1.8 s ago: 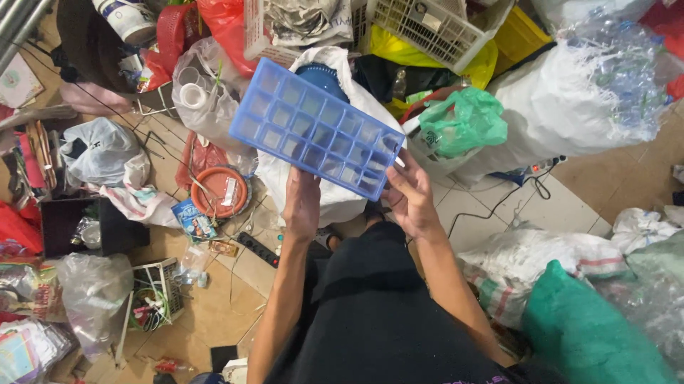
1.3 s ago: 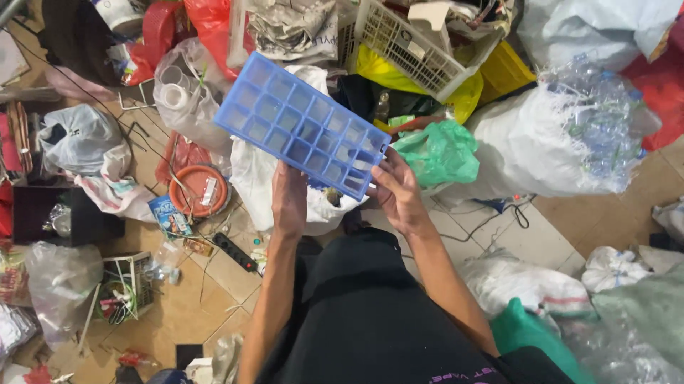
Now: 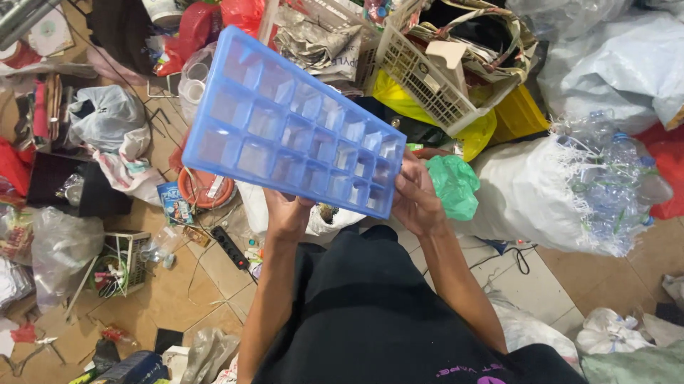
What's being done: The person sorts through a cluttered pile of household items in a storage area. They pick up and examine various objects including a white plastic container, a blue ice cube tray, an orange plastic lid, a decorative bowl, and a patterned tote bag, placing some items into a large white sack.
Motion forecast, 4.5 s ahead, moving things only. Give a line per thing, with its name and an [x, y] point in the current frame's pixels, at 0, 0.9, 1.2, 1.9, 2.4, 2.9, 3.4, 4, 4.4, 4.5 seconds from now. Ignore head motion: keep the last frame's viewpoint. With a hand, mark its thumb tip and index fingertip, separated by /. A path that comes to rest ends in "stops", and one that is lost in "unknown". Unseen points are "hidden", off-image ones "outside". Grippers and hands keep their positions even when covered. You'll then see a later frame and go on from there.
blue ice cube tray: [294, 128] [282, 165] [294, 172] [424, 136] [438, 139] [438, 139] [427, 143] [436, 150] [422, 143] [396, 153]
left hand: [308, 192]/[295, 152] [300, 224]/[282, 173] [304, 227]/[292, 176] [332, 186]/[339, 182] [320, 193]/[333, 191] [303, 201]/[315, 195] [313, 206]/[323, 204] [335, 191]/[344, 192] [338, 184]/[346, 185] [343, 185]/[342, 182]
right hand: [398, 177]/[382, 140] [401, 198]/[389, 150] [405, 198]/[394, 157] [464, 163]/[482, 149] [450, 181]/[453, 169] [404, 175]/[402, 165] [444, 156]/[457, 150] [451, 160]/[462, 158] [444, 163]/[455, 157] [425, 171]/[433, 163]

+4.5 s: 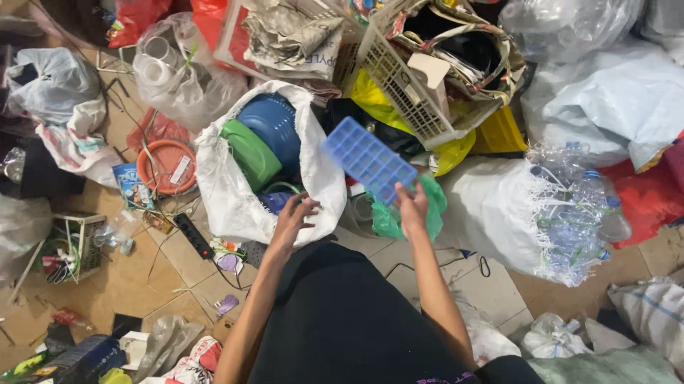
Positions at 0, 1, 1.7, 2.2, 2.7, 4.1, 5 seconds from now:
blue ice cube tray: [369, 161] [139, 359] [182, 336] stops
round orange plastic lid: [167, 166] [167, 166] [167, 166] [167, 166] [167, 166] [194, 161] [77, 128]
blue floral patterned bowl: hidden [200, 160] [200, 160] [200, 160] [200, 160] [215, 163] [127, 146]
red and white card packet in clear plastic: [180, 170] [180, 170] [180, 170] [180, 170] [180, 170] [180, 170] [121, 138]
pale strip of twine: [151, 163] [151, 163] [151, 163] [151, 163] [151, 163] [151, 163] [142, 184]
left hand: [306, 200]/[307, 194] [165, 347]/[174, 336] [195, 209]/[202, 209] [167, 213]/[171, 214] [174, 172]/[173, 170] [188, 196]/[193, 198] [121, 208]/[84, 182]
right hand: [397, 185]/[406, 175] [320, 204]/[317, 197] [241, 212]/[241, 206] [212, 200]/[214, 196] [229, 190]/[230, 188] [227, 181]/[232, 179] [187, 184]/[195, 181]

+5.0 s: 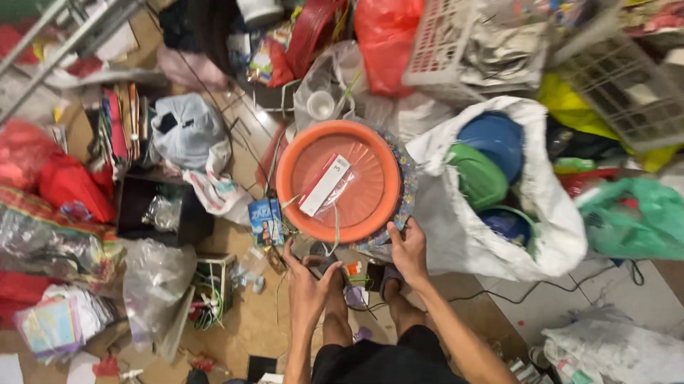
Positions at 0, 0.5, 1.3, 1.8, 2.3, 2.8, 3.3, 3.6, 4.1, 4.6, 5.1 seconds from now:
round orange plastic lid: [338, 181] [405, 232] [541, 250] [544, 193] outside [683, 246] [670, 270] outside outside outside outside
blue floral patterned bowl: [404, 192] [489, 261] [659, 324] [631, 324] outside outside outside outside outside outside [658, 363]
red and white card packet in clear plastic: [325, 186] [360, 192] [453, 166] [456, 143] [651, 197] outside [472, 146] [322, 151] [262, 153] stops
pale strip of twine: [336, 233] [343, 245] hidden hidden hidden hidden hidden hidden hidden hidden hidden
left hand: [338, 264]/[290, 241] [341, 275]/[347, 276] [388, 220]/[396, 196] [428, 235]/[411, 205] [532, 272]/[493, 232] [537, 281]/[495, 243] [519, 289]/[486, 254] [528, 292]/[488, 251] [501, 291]/[480, 254] [517, 305]/[493, 263] [480, 297]/[478, 266]
right hand: [387, 224]/[389, 220] [428, 251]/[426, 244] [509, 282]/[505, 263] [593, 225]/[629, 183] outside outside outside outside [668, 218]/[676, 190] outside outside

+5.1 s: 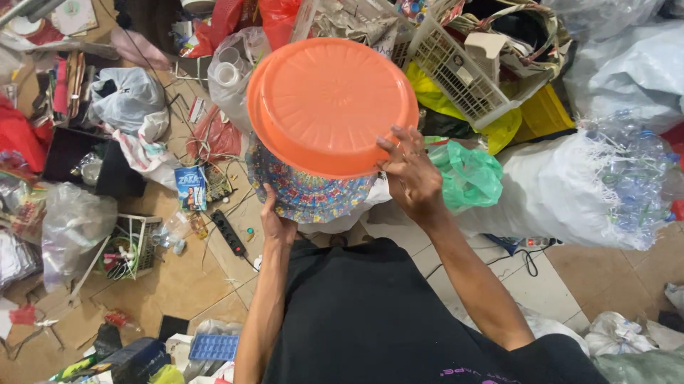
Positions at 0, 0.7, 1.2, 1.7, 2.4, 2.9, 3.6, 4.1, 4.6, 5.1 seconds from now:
round orange plastic lid: [332, 108] [378, 86] [393, 121] [390, 128] [327, 152] [286, 167] [346, 134] [368, 147] [432, 109] [445, 122]
blue floral patterned bowl: [310, 192] [281, 164] [240, 165] [217, 180] [214, 215] [242, 238] [297, 208] [356, 221] [358, 178] [338, 191]
left hand: [267, 185]/[283, 173] [237, 196]/[253, 179] [204, 205]/[218, 189] [190, 225]/[201, 204] [189, 249]/[194, 235] [228, 235]/[231, 225] [290, 215]/[298, 205] [313, 208]/[325, 191] [322, 215]/[335, 192] [306, 233]/[310, 211]
right hand: [382, 161]/[389, 165] [397, 157]/[416, 155] [424, 168]/[430, 165] [418, 182]/[428, 179] [366, 216]/[366, 205] [322, 235]/[321, 216] [407, 204]/[408, 192] [439, 189]/[430, 179] [475, 178]/[496, 151] [504, 169]/[498, 159]

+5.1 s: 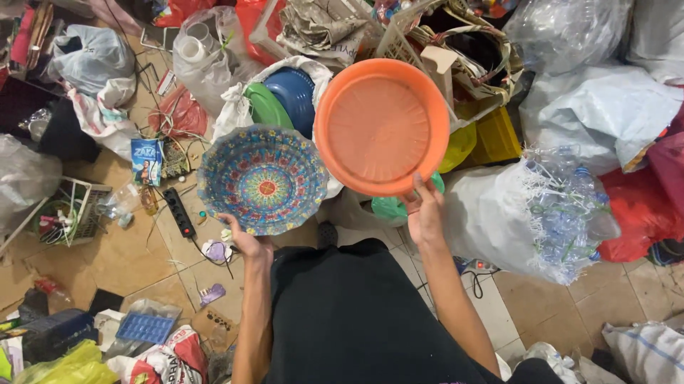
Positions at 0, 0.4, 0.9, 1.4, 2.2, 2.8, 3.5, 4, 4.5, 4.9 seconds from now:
round orange plastic lid: [381, 127] [340, 102] [22, 227] [137, 215] stops
blue floral patterned bowl: [263, 180] [268, 183] [255, 185] [220, 165] [312, 149] [336, 148] [354, 174] [334, 163] [324, 158] [318, 163]
left hand: [219, 217]/[233, 196] [222, 212]/[246, 196] [223, 223]/[235, 210] [167, 193]/[190, 180] [248, 178]/[273, 166] [270, 182]/[295, 169] [290, 202]/[312, 191] [279, 209]/[295, 207] [277, 219]/[284, 235] [278, 227]/[277, 221]
right hand: [419, 178]/[418, 169] [371, 157]/[396, 136] [166, 230]/[163, 216] [291, 169]/[287, 160] [348, 184]/[351, 167] [422, 182]/[398, 161] [401, 183]/[370, 175] [397, 190]/[387, 178] [379, 184]/[374, 171] [371, 184]/[364, 175]

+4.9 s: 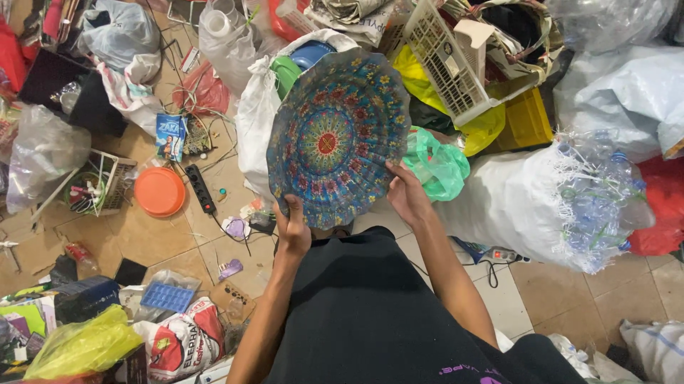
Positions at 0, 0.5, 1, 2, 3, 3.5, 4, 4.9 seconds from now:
blue floral patterned bowl: [338, 139] [297, 139] [269, 138] [231, 103] [271, 120] [280, 112] [195, 166] hidden
left hand: [294, 203]/[293, 197] [223, 170]/[254, 154] [184, 143]/[214, 134] [162, 125]/[202, 118] [198, 113]/[233, 119] [231, 146]/[242, 138] [191, 202]/[195, 195] [182, 215]/[191, 213]
right hand: [392, 163]/[384, 154] [379, 145]/[350, 133] [324, 126]/[297, 116] [259, 150]/[270, 132] [300, 159]/[303, 151] [300, 160]/[311, 148] [241, 182]/[252, 163] [259, 194]/[269, 183]

